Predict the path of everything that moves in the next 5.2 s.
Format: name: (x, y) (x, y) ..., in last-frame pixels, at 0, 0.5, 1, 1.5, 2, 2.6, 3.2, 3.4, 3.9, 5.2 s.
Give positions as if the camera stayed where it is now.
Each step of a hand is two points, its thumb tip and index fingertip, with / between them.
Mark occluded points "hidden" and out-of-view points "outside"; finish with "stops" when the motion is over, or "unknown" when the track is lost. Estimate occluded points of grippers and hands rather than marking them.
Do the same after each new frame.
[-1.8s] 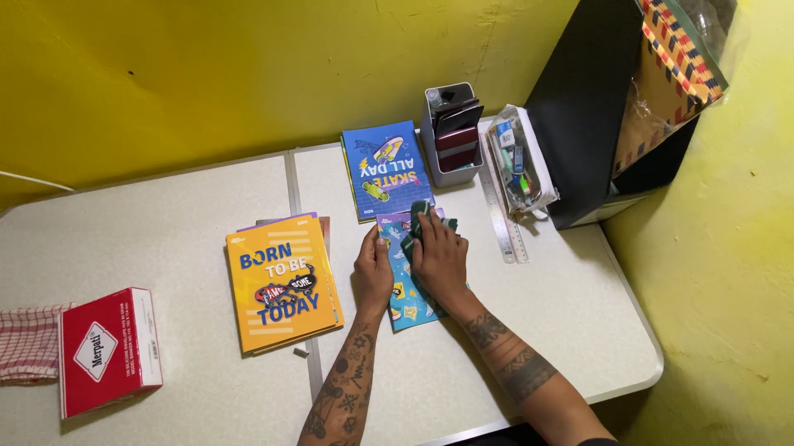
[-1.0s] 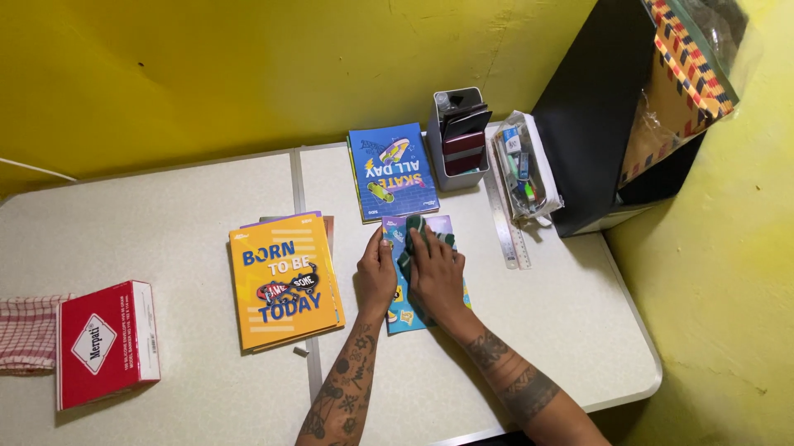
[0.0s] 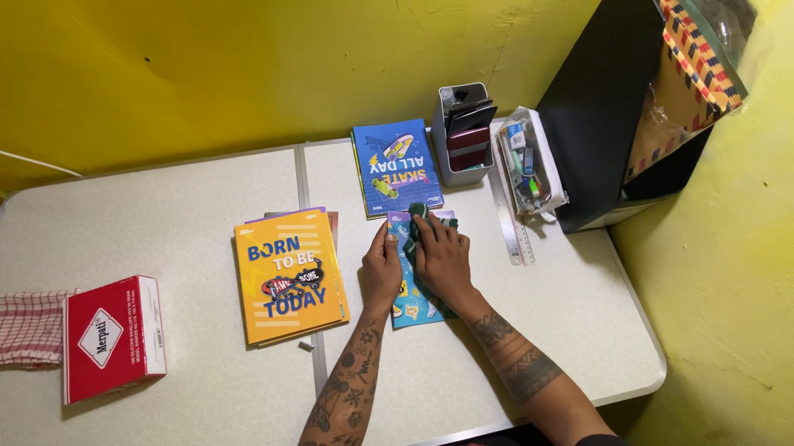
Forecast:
dark green cloth: (419, 228) (417, 230) (415, 243) (418, 237) (424, 223) (425, 230) (415, 243) (417, 231) (415, 248) (411, 241)
right hand: (419, 247)/(419, 216) (419, 251)/(419, 221) (411, 269)/(415, 238) (410, 259)/(420, 227) (415, 240)/(425, 212) (414, 257)/(425, 221) (405, 268)/(417, 233) (406, 253)/(420, 219) (405, 277)/(417, 242) (403, 264)/(412, 232)

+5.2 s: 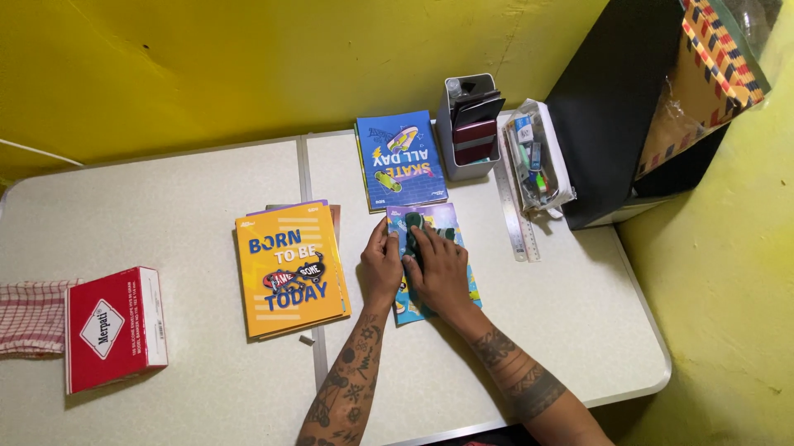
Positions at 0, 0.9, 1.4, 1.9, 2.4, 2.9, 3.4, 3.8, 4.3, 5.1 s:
dark green cloth: (416, 237) (424, 228) (421, 234) (417, 249) (420, 240) (419, 240) (424, 221) (420, 233) (417, 240) (417, 241)
right hand: (406, 260)/(416, 227) (414, 251)/(427, 218) (411, 259)/(424, 224) (406, 280)/(417, 245) (409, 264)/(422, 231) (409, 266)/(422, 233) (414, 243)/(427, 210) (410, 258)/(422, 223) (408, 266)/(420, 230) (409, 270)/(420, 234)

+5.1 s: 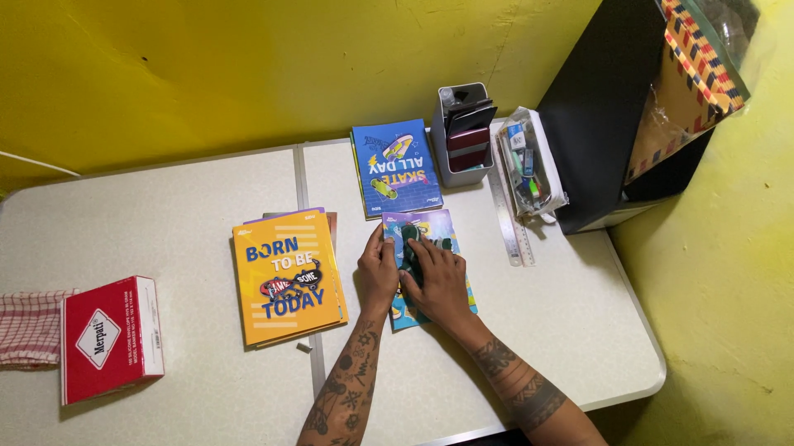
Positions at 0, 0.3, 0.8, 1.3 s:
right hand: (403, 276)/(414, 240) (406, 259)/(418, 225) (406, 258)/(419, 225) (402, 272)/(411, 240)

